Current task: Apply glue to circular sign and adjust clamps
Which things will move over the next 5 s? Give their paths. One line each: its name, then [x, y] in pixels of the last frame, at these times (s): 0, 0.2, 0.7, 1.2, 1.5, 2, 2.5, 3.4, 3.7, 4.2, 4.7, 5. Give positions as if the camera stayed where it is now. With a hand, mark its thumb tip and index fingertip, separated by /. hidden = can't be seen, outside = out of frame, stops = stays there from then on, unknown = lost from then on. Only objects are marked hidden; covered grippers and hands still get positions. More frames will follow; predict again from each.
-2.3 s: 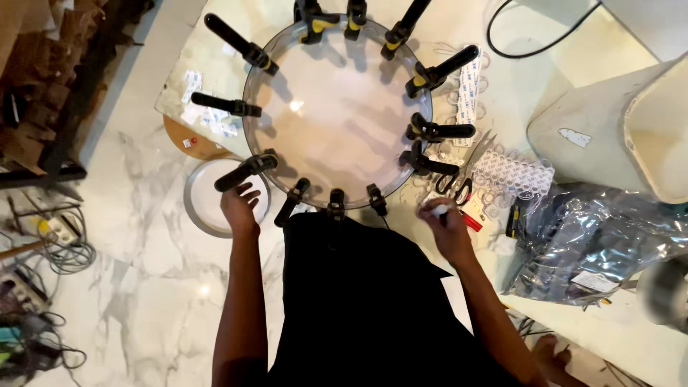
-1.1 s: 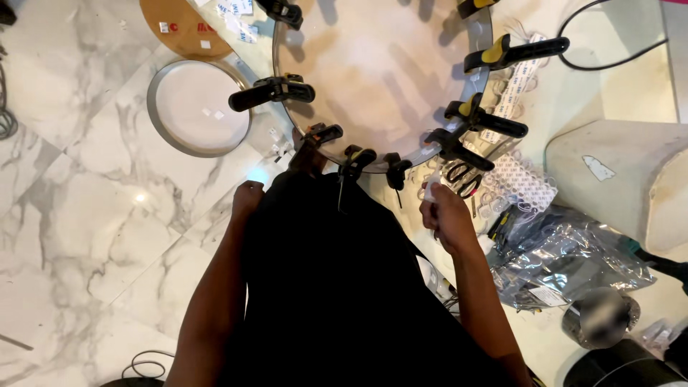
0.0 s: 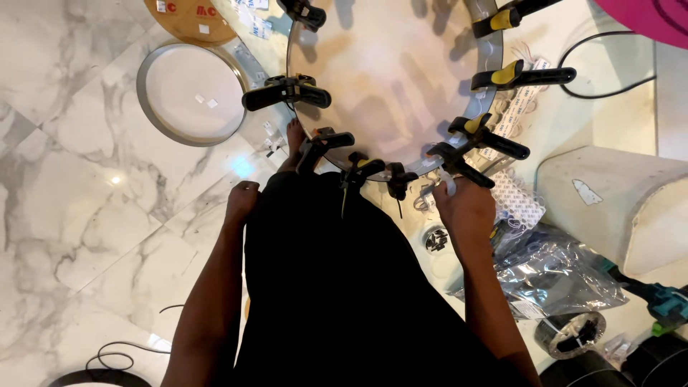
small white glue bottle: [448, 184] [447, 185] [462, 200] [444, 189] [437, 182] [438, 182] [463, 212] [404, 196] [394, 191] [414, 201] [458, 209] [473, 158]
left hand: [259, 183]/[257, 184] [257, 183]/[256, 183] [255, 182]/[253, 183] [260, 178]/[258, 179] [256, 183]/[256, 183] [252, 186]/[251, 186] [351, 212]/[335, 215] [353, 208]/[324, 200] [360, 207]/[328, 205] [351, 213]/[327, 202] [324, 190]/[303, 196] [310, 173]/[297, 164]
right hand: [442, 187]/[449, 203] [441, 187]/[448, 202] [460, 207]/[465, 198] [444, 190]/[442, 191] [429, 184]/[429, 189] [433, 182]/[436, 186] [471, 214]/[469, 215] [401, 198]/[407, 192] [392, 196]/[395, 187] [409, 208]/[414, 200] [459, 215]/[457, 203] [473, 165]/[465, 153]

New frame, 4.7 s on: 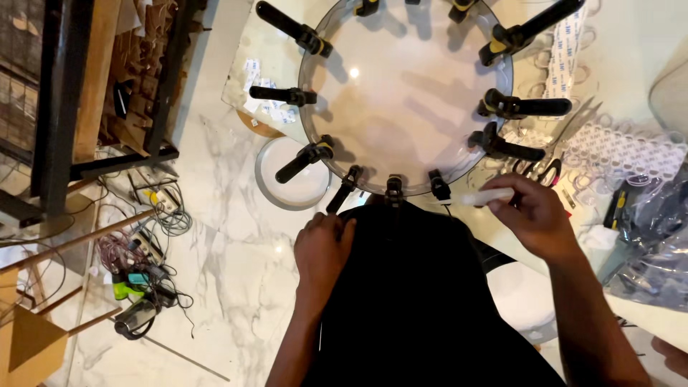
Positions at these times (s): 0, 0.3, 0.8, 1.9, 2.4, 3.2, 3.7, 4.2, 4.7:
small white glue bottle: [487, 197] [453, 148] [383, 147] [390, 149] [369, 131] [338, 141] [347, 141] [359, 104] [325, 105]
black and yellow bar clamp: [304, 160] [304, 160] [304, 160] [304, 160] [304, 160] [291, 136] [292, 138] [299, 153] [299, 153]
black bar clamp: [283, 95] [283, 95] [283, 95] [283, 95] [283, 95] [283, 95] [283, 95] [283, 95] [278, 79]
left hand: [352, 222]/[339, 232] [338, 212]/[328, 208] [324, 197]/[318, 194] [327, 199]/[320, 196] [300, 189]/[267, 173] [267, 139]/[257, 134] [270, 143]/[259, 138] [255, 130]/[230, 110] [250, 65]/[247, 57]
right hand: [491, 203]/[484, 190] [456, 154]/[445, 147] [382, 150]/[375, 146] [390, 157]/[388, 151] [377, 141]/[370, 127] [340, 145]/[335, 140] [350, 148]/[347, 142] [364, 115]/[359, 101] [326, 114]/[323, 101]

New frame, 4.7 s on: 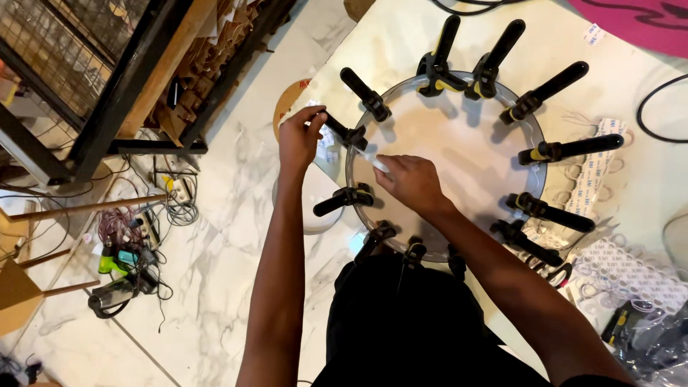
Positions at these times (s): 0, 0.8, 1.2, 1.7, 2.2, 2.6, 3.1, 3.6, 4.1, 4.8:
small white glue bottle: [378, 163] [381, 164] [400, 166] [379, 166] [371, 165] [387, 171] [421, 148] [402, 131] [392, 125] [431, 156]
black and yellow bar clamp: [365, 95] [365, 95] [365, 95] [365, 95] [365, 95] [365, 95] [365, 95] [383, 83] [386, 78] [367, 95]
left hand: [325, 115]/[324, 107] [323, 118]/[324, 111] [315, 136]/[315, 126] [315, 121]/[322, 111] [317, 119]/[324, 109] [321, 123]/[325, 114] [345, 101]/[340, 73] [375, 54]/[383, 48] [377, 57]/[386, 43] [343, 85]/[352, 73]
right hand: [377, 171]/[377, 160] [380, 170]/[383, 161] [398, 179]/[399, 166] [377, 170]/[378, 160] [368, 171]/[374, 161] [384, 178]/[388, 168] [420, 157]/[426, 147] [398, 135]/[406, 128] [389, 128]/[397, 122] [427, 163]/[431, 157]

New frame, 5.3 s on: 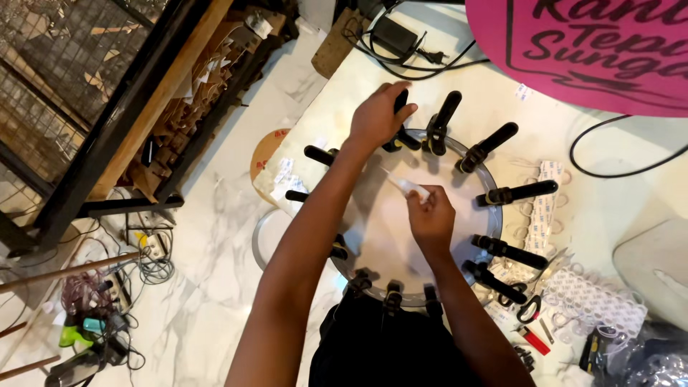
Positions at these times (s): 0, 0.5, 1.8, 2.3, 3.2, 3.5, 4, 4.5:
small white glue bottle: [414, 190] [429, 181] [421, 173] [445, 201] [446, 171] [451, 176] [433, 208] [458, 212]
black and yellow bar clamp: [400, 121] [372, 128] [367, 130] [368, 118] stops
black and yellow bar clamp: [442, 123] [442, 123] [442, 123] [442, 123] [435, 127] [424, 123] [445, 117] [445, 117]
left hand: [414, 105]/[410, 84] [364, 106]/[369, 100] [374, 172]/[360, 101] [433, 180]/[440, 91] [421, 159]/[446, 102] [403, 158]/[419, 124] [437, 164]/[442, 146] [465, 165]/[469, 163]
right hand: [412, 193]/[417, 191] [426, 179]/[431, 180] [417, 173]/[417, 177] [447, 197]/[446, 203] [447, 167]/[451, 172] [447, 170]/[451, 175] [440, 207]/[437, 209] [457, 216]/[451, 216]

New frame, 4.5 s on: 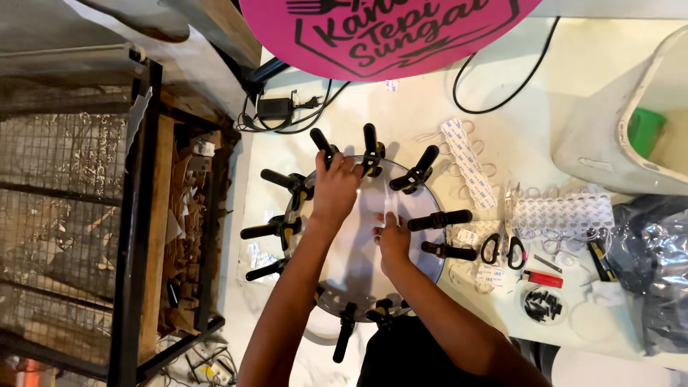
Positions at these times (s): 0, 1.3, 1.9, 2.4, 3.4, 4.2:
small white glue bottle: [389, 210] [384, 191] [385, 204] [387, 266] [441, 188] [420, 185]
left hand: [357, 175]/[357, 171] [348, 184]/[350, 171] [350, 184]/[351, 171] [367, 186]/[362, 170] [401, 177]/[390, 173] [400, 179]/[390, 177]
right hand: [389, 213]/[386, 216] [385, 190]/[385, 195] [389, 202]/[375, 203] [392, 274]/[395, 277] [438, 190]/[431, 182] [423, 193]/[417, 186]

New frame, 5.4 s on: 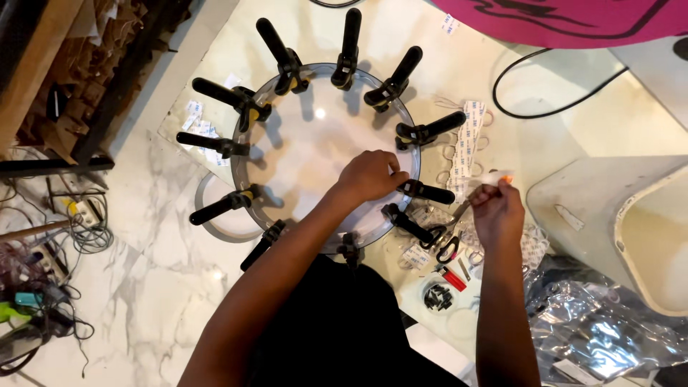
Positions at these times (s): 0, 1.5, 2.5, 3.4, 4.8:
small white glue bottle: [496, 178] [426, 155] [472, 213] [417, 209] [397, 254]
left hand: [408, 172]/[395, 170] [403, 172]/[391, 183] [389, 207]/[383, 214] [375, 219]/[379, 216] [341, 253]/[344, 240]
right hand: [503, 183]/[495, 185] [422, 163]/[422, 159] [477, 216]/[475, 219] [411, 212]/[415, 210] [396, 253]/[396, 252]

